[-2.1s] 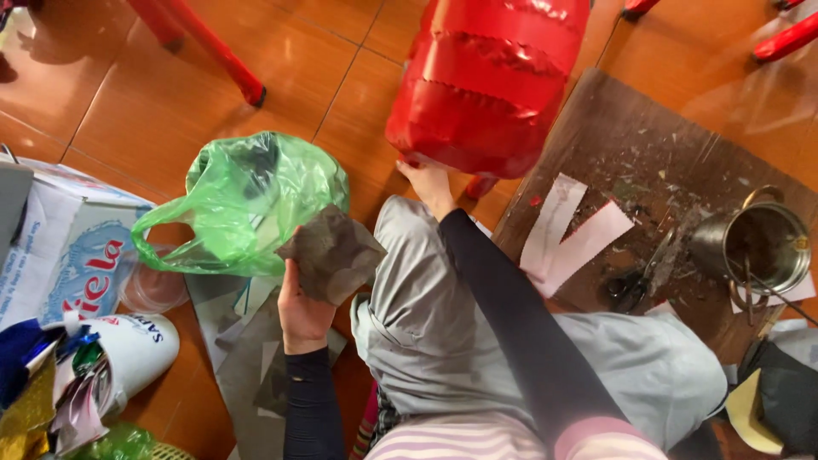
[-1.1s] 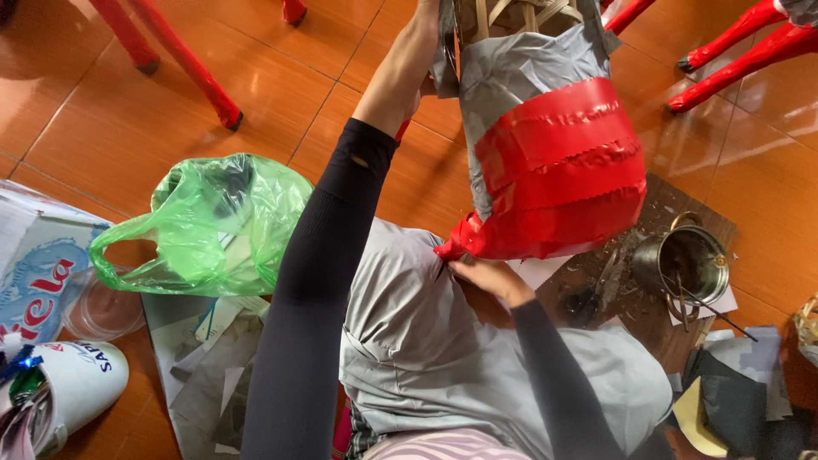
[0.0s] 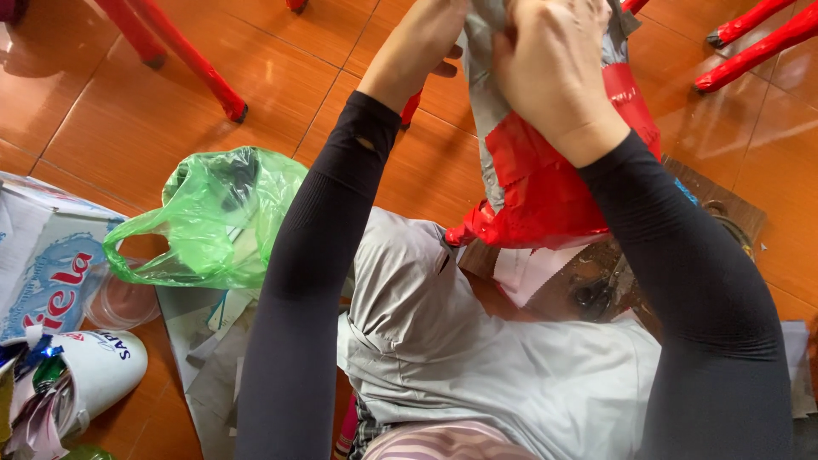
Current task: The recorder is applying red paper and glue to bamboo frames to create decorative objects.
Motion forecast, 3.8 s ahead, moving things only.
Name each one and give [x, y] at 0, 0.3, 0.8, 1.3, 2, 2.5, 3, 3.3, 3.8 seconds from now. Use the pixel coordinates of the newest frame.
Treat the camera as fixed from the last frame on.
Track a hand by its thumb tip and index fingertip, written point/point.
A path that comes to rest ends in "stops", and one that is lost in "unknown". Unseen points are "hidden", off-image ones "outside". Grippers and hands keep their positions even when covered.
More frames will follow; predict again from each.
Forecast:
bamboo horse frame partly covered in red paper: [562, 147] [550, 147] [538, 142] [532, 139] [536, 129] [537, 131] [566, 130] [562, 139] [550, 132]
grey paper piece: [482, 32] [481, 34] [503, 52] [497, 49] [488, 44] [486, 44] hidden hidden hidden
left hand: outside/[469, 8] outside/[440, 14] [490, 4]/outside outside/[483, 8] outside/[465, 5] outside/[442, 10] [439, 26]/[436, 20] [460, 233]/[453, 198] [473, 228]/[471, 218]
right hand: [509, 46]/[514, 39] [515, 50]/[527, 53] [515, 42]/[530, 51] [513, 56]/[516, 23] [515, 49]/[523, 17] [516, 61]/[516, 26] [578, 45]/[574, 41] [614, 165]/[606, 162] [510, 212]/[513, 196]

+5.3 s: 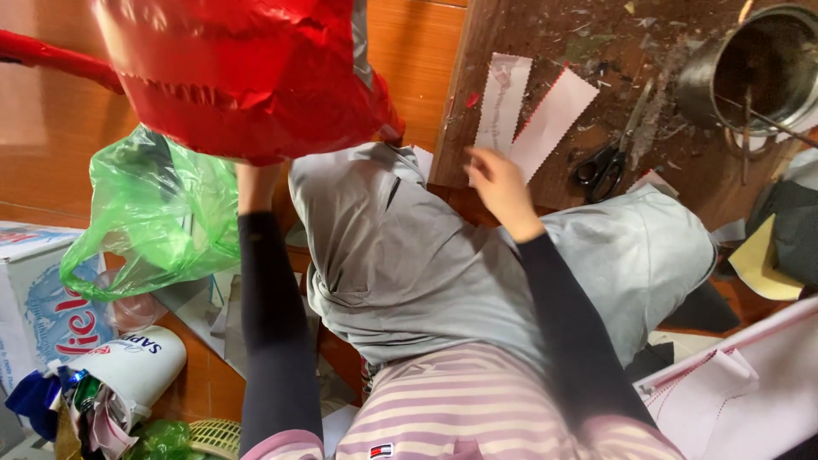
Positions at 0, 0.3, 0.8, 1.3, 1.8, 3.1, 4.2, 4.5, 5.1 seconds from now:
bamboo horse frame partly covered in red paper: [243, 64] [259, 41] [259, 41] [259, 41] [259, 41] outside outside outside outside
red paper strip with white back: [501, 109] [501, 109] [494, 111] [492, 99] [492, 120] outside outside outside hidden
red paper strip with white back: [552, 124] [552, 124] [538, 125] [523, 147] [525, 144] [523, 115] stops
left hand: [272, 139]/[271, 130] [397, 164]/[398, 150] [477, 162]/[477, 159] [460, 116]/[454, 115] [487, 145]/[478, 133] outside outside outside [434, 135]/[439, 133]
right hand: [470, 167]/[471, 150] [506, 187]/[510, 178] [504, 180]/[506, 173] [516, 182]/[511, 179] [512, 165]/[522, 145] outside outside outside [495, 145]/[496, 129]

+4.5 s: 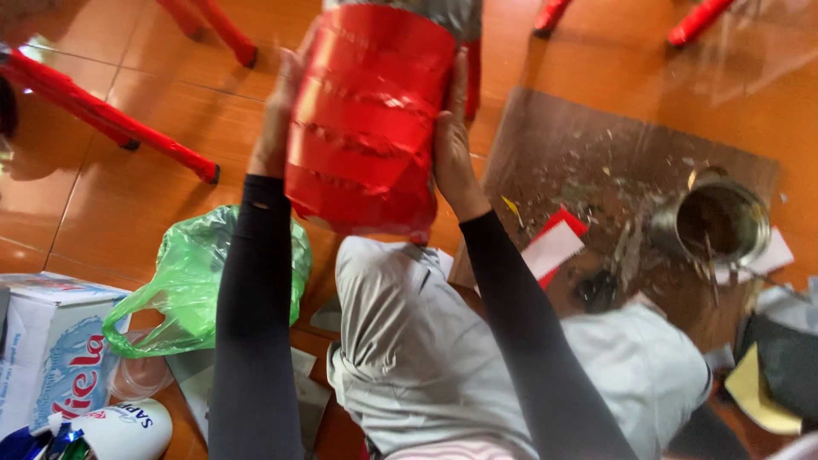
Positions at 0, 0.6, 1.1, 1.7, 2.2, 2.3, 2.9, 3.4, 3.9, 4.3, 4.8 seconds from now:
bamboo horse frame partly covered in red paper: [377, 96] [371, 138] stops
red paper strip with white back: [550, 252] [550, 252] [550, 252] [545, 262] [531, 226] [529, 220] [530, 222] [535, 219] [535, 223] [531, 224] [528, 228]
thin glue brush: [711, 266] [711, 266] [734, 236] [669, 247] [638, 224] [586, 233] [552, 221] [533, 305] [527, 307] [552, 271] [555, 214]
left hand: [282, 49]/[322, 19] [478, 263]/[480, 261] [497, 282]/[484, 261] [485, 264]/[484, 262] [488, 254]/[485, 243] [493, 257]/[488, 244] [509, 263]/[511, 257] [504, 254]/[511, 254] [498, 263]/[506, 250] [496, 266]/[508, 255] [495, 268]/[505, 258]
right hand: [447, 113]/[462, 61] [524, 274]/[525, 261] [713, 265]/[725, 248] [659, 275]/[650, 265] [636, 275]/[634, 262] [603, 280]/[605, 265] [565, 264]/[559, 243] [554, 354]/[549, 331] [555, 358]/[546, 332] [574, 318]/[570, 291] [570, 253]/[563, 237]

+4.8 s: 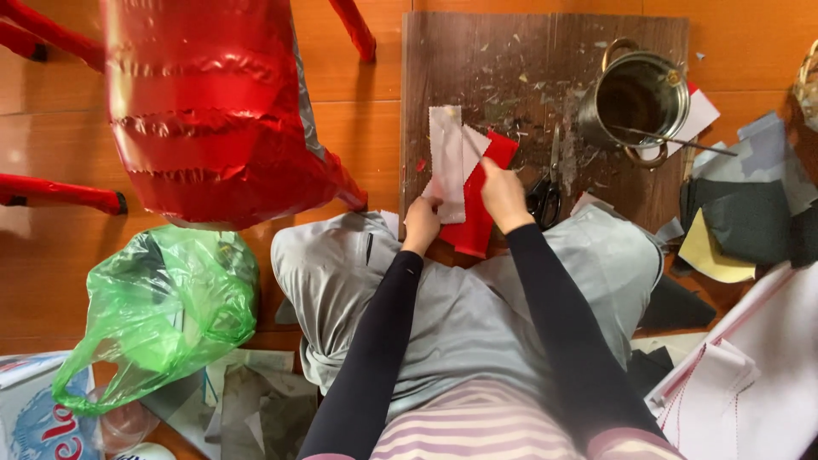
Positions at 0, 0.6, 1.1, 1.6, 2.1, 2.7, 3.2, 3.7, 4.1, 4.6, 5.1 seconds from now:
bamboo horse frame partly covered in red paper: [211, 96] [211, 96] [211, 96] [211, 96] [211, 96] [225, 32] [229, 32] [202, 39] [189, 85] stops
red paper strip with white back: [446, 162] [447, 167] [451, 202] [278, 182] outside outside outside outside hidden hidden hidden
red paper strip with white back: [474, 147] [474, 147] [474, 147] [474, 147] [474, 147] [474, 147] [474, 147] [474, 147] [474, 147] [436, 161] [439, 173]
thin glue brush: [472, 142] [562, 96] [604, 163] [604, 163] [604, 163] [604, 163] [604, 163] [604, 163] [604, 163] [603, 141] [601, 118]
left hand: [433, 212]/[440, 200] [439, 210]/[443, 204] [439, 213]/[440, 198] [259, 188]/[233, 171] outside outside/[158, 19] [131, 3]/outside outside [63, 47]/[89, 27] [415, 192]/[414, 181] [419, 208]/[402, 197]
right hand: [492, 175]/[482, 161] [537, 151]/[536, 138] [483, 200]/[475, 199] [395, 127]/[372, 112] [304, 16]/outside [304, 2]/[302, 10] [305, 5]/outside [308, 29]/[298, 8] [347, 110]/[350, 82] [488, 199]/[486, 180] [597, 156]/[605, 146]

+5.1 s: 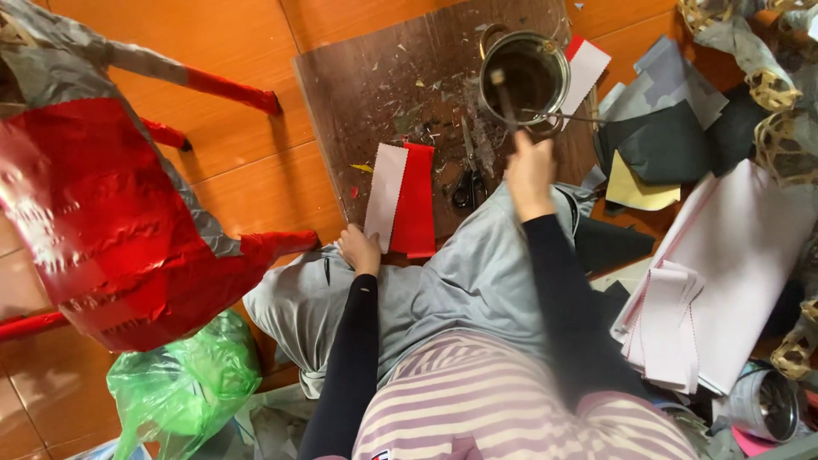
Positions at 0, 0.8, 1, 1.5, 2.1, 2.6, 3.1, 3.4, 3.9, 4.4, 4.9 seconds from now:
bamboo horse frame partly covered in red paper: [89, 192] [89, 192] [89, 192] [89, 192] [89, 192] [89, 192] [89, 192] [89, 192] [89, 192] [110, 144] [120, 171]
red paper strip with white back: [385, 195] [364, 182] [362, 187] [366, 191] [372, 178] [368, 193] [351, 210] [357, 220] [182, 188] [89, 81] [103, 117]
thin glue brush: [507, 109] [406, 161] [366, 187] [369, 217] [404, 243] [363, 173] [511, 152] stops
left hand: [377, 233]/[358, 227] [360, 225]/[354, 222] [364, 227]/[358, 228] [369, 227]/[368, 224] [369, 215]/[380, 210] [375, 245]/[365, 227] [353, 251]/[352, 245] [336, 235]/[330, 227] [55, 256]/[50, 248] outside/[15, 117] outside/[13, 128]
right hand: [516, 144]/[522, 131] [439, 189]/[430, 181] [407, 207]/[391, 192] [414, 241]/[396, 224] [439, 267]/[428, 254] [397, 204]/[382, 181] [530, 160]/[515, 151] [430, 189]/[418, 181] [254, 106]/[250, 109] [128, 51]/[133, 72] [136, 73]/[152, 94]

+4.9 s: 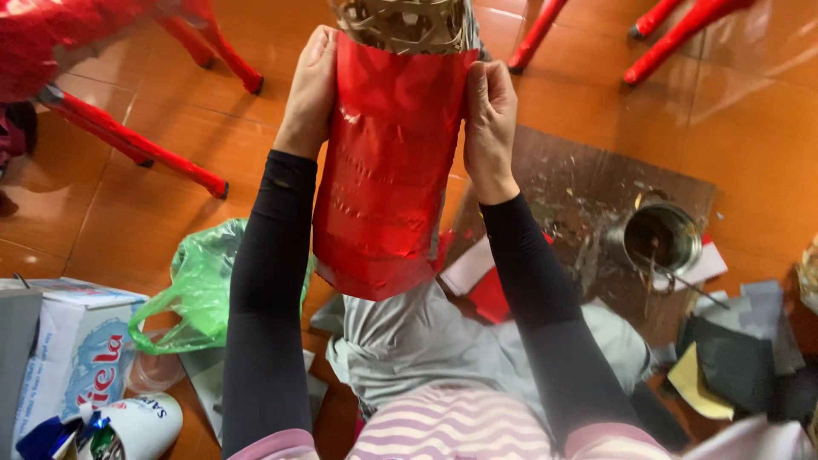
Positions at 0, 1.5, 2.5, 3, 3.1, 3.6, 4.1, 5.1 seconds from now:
bamboo horse frame partly covered in red paper: [396, 121] [451, 250] [570, 209] [577, 176] [579, 168] [657, 201] [478, 143] [352, 105]
red paper strip with white back: [403, 77] [444, 230] hidden hidden hidden hidden hidden hidden
left hand: [335, 31]/[348, 48] [387, 190]/[420, 192] [478, 160]/[491, 147] [470, 198]/[465, 167] [474, 213]/[463, 174] [499, 244]/[500, 214] [380, 211]/[370, 186] [336, 194]/[274, 144]
right hand: [481, 70]/[469, 87] [522, 257]/[519, 221] [679, 160]/[690, 161] unknown

